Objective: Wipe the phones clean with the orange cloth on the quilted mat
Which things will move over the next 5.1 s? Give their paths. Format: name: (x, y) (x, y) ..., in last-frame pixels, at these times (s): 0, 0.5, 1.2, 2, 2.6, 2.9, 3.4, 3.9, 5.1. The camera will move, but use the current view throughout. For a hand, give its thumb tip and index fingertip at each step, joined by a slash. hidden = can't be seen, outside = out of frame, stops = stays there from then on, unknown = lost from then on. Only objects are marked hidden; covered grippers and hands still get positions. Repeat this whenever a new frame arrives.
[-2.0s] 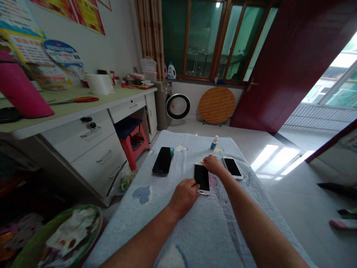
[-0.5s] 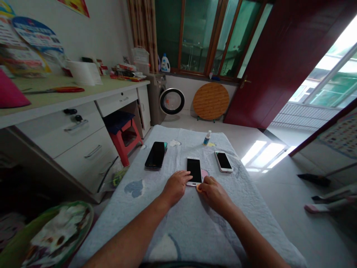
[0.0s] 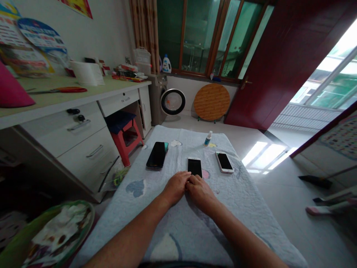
orange cloth: (200, 183) (200, 178) (195, 157) (189, 180) (188, 170) (187, 160) (186, 161) (185, 167) (202, 177)
left hand: (187, 181)/(193, 175) (192, 189)/(194, 177) (190, 185)/(194, 178) (192, 183)/(188, 164) (192, 186)/(194, 183) (192, 184)/(195, 182) (192, 183)/(193, 184) stops
right hand: (187, 188)/(185, 189) (200, 178)/(200, 182) (196, 156)/(196, 159) (190, 182)/(189, 187) (188, 172)/(187, 175) (188, 160)/(187, 161) (186, 159)/(185, 161) (185, 166)/(184, 168) (203, 176)/(202, 180)

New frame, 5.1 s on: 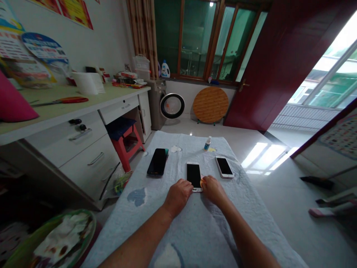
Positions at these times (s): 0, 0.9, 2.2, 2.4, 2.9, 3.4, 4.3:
orange cloth: (202, 183) (191, 192) (209, 175) (210, 175) (210, 176) (205, 176) (201, 181)
left hand: (193, 190)/(194, 192) (184, 187)/(193, 177) (182, 188)/(193, 185) (182, 188)/(193, 184) (183, 190)/(193, 186) (193, 191)/(191, 179) (194, 190)/(192, 177)
right hand: (203, 182)/(202, 186) (191, 194)/(190, 198) (210, 178)/(210, 178) (210, 177)/(210, 178) (210, 179)/(210, 179) (208, 179)/(205, 180) (199, 180)/(197, 175)

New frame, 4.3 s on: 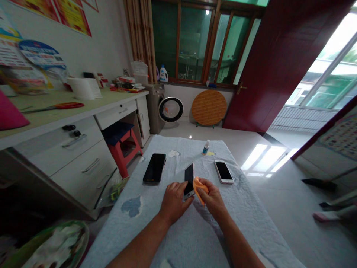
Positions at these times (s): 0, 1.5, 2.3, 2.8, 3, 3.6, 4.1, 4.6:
orange cloth: (200, 188) (196, 189) (188, 191) (188, 193) (189, 192) (189, 190) (192, 169) (180, 167)
right hand: (197, 187)/(196, 182) (197, 190)/(195, 190) (190, 197)/(185, 194) (188, 199)/(185, 191) (188, 200)/(185, 191) (191, 196)/(185, 193) (192, 173)/(190, 173) (180, 170)/(180, 170)

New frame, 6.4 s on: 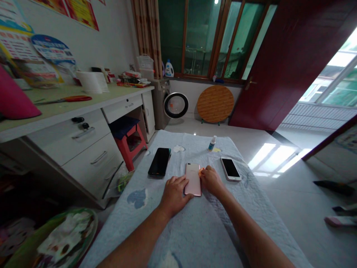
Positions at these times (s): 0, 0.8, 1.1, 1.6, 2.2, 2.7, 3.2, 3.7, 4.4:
orange cloth: (201, 172) (200, 196) (197, 183) (199, 164) (186, 162) (187, 170) (188, 181) (186, 174) (189, 162)
left hand: (193, 196)/(190, 181) (193, 195)/(190, 181) (193, 195)/(190, 181) (192, 196)/(191, 181) (192, 195)/(190, 180) (192, 193)/(183, 167) (191, 194)/(183, 168) (194, 196)/(189, 182) (193, 196)/(191, 184)
right hand: (201, 175)/(201, 178) (202, 197)/(200, 202) (197, 186)/(196, 189) (199, 163)/(199, 166) (187, 163)/(187, 165) (184, 181)/(184, 182) (187, 184)/(188, 186) (187, 176)/(186, 178) (192, 162)/(191, 164)

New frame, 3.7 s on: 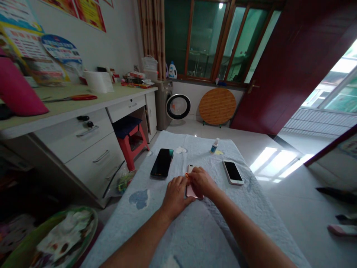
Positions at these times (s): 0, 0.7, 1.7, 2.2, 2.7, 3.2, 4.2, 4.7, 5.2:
white and rose-gold smartphone: (192, 183) (195, 182) (195, 178) (195, 178) (195, 181) (195, 177) (195, 175) (195, 185) (195, 182)
orange cloth: (188, 176) (192, 164) (189, 185) (188, 195) (201, 202) (190, 191) (186, 174) (185, 167) (192, 174)
left hand: (197, 198)/(191, 184) (195, 198)/(194, 186) (183, 191)/(191, 176) (183, 188)/(190, 176) (183, 192)/(193, 184) (183, 190)/(189, 174) (189, 194)/(182, 167) (193, 198)/(188, 174) (194, 198)/(192, 180)
right hand: (189, 178)/(189, 180) (194, 164)/(193, 166) (189, 186)/(191, 188) (186, 200)/(187, 202) (200, 202)/(200, 206) (190, 193)/(189, 194) (186, 194)/(186, 196) (186, 168)/(186, 169) unknown

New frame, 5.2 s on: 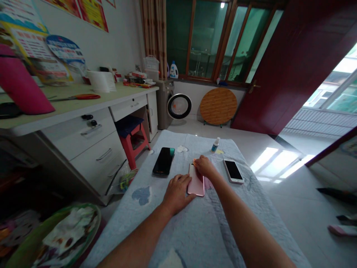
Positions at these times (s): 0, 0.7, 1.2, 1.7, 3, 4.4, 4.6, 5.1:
orange cloth: (193, 173) (204, 184) (202, 194) hidden (199, 184) (199, 186) (199, 193) (215, 173)
left hand: (195, 195)/(193, 178) (195, 195)/(194, 179) (194, 185)/(193, 179) (191, 181)/(192, 175) (195, 195)/(192, 178) stops

